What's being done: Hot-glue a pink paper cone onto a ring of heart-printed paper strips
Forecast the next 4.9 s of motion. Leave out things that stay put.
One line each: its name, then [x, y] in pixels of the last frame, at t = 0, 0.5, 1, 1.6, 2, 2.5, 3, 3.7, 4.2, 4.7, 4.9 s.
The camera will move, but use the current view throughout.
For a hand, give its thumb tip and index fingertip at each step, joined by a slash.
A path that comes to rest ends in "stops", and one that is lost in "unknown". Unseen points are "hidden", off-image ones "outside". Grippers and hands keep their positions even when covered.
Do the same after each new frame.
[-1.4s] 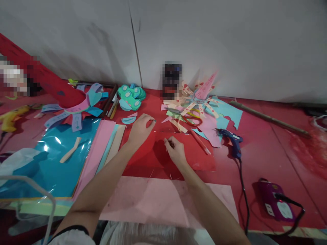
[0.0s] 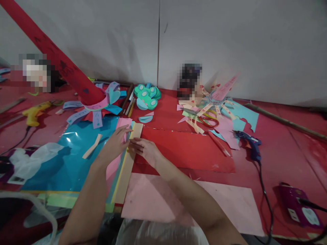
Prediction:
pink paper sheet: hidden hidden hidden hidden hidden [120, 153] [124, 156] [190, 152] stops
left hand: [129, 139]/[133, 131] [127, 139]/[128, 130] [127, 137]/[129, 130] [125, 139]/[129, 132] [124, 135]/[122, 138] [124, 135]/[122, 138] [126, 136]/[127, 136] [130, 142]/[132, 132] [130, 142]/[135, 135] [129, 143]/[132, 133] [126, 143]/[132, 133]
right hand: [137, 142]/[135, 139] [134, 147]/[130, 143] [126, 151]/[125, 149] [127, 152]/[125, 150] [127, 151]/[126, 151] [124, 150]/[123, 150] [130, 148]/[130, 151] [212, 146]/[217, 153] [184, 145]/[183, 148] [136, 151]/[134, 143] [134, 152]/[131, 143]

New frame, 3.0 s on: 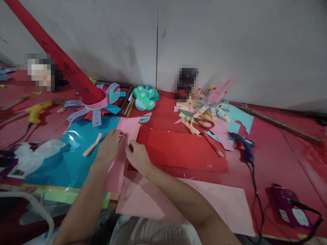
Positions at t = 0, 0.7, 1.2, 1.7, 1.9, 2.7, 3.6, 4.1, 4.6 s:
pink paper sheet: [122, 154] [186, 152] stops
left hand: [124, 135]/[124, 135] [127, 141]/[130, 131] [127, 141]/[133, 135] [127, 141]/[130, 132] [124, 141]/[129, 132] [123, 136]/[122, 129] [123, 136]/[126, 131] [122, 137]/[127, 129] [124, 138]/[127, 134]
right hand: [127, 146]/[127, 150] [206, 146]/[211, 154] [178, 145]/[178, 148] [133, 150]/[131, 142] [130, 150]/[128, 142] [123, 147]/[119, 145] [125, 143]/[125, 146] [125, 145]/[124, 147] [126, 146]/[123, 146]

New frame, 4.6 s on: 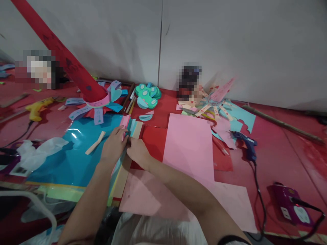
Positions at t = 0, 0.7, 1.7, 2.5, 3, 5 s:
pink paper sheet: [189, 149] [189, 149] [189, 149] [189, 149] [188, 147] [189, 133]
light blue paper sheet: [125, 148] [132, 156] [174, 139] [129, 124] stops
left hand: [126, 136]/[129, 132] [127, 139]/[127, 131] [157, 133]/[156, 123] [117, 119]/[106, 107] [166, 130]/[167, 129] [172, 133]/[172, 133]
right hand: [128, 144]/[125, 145] [147, 142]/[147, 146] [213, 138]/[210, 135] [212, 137]/[209, 137] [216, 139]/[214, 139] [209, 133]/[209, 132]

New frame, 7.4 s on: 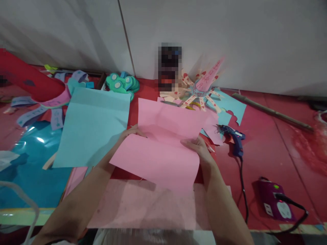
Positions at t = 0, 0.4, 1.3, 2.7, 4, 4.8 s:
pink paper sheet: [165, 141] [163, 121] [173, 107] [181, 106] [178, 100] [178, 98]
right hand: [183, 142]/[182, 139] [191, 133]/[187, 127] [176, 136]/[179, 123] [173, 127]/[182, 120] [171, 128]/[172, 125] [174, 127]/[176, 125]

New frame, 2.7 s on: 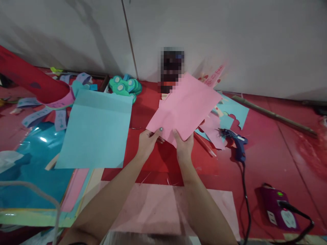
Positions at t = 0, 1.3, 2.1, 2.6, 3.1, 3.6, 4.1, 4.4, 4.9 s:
pink paper sheet: [183, 109] [181, 103] [180, 102] [181, 102] [178, 102] [175, 103] [178, 103] stops
right hand: [175, 130]/[183, 123] [173, 131]/[174, 128] [176, 130]/[178, 128] [178, 129]/[184, 125] [177, 129]/[182, 123] [176, 129]/[179, 127] [177, 129]/[182, 125] [178, 128]/[184, 124] [178, 129]/[185, 124]

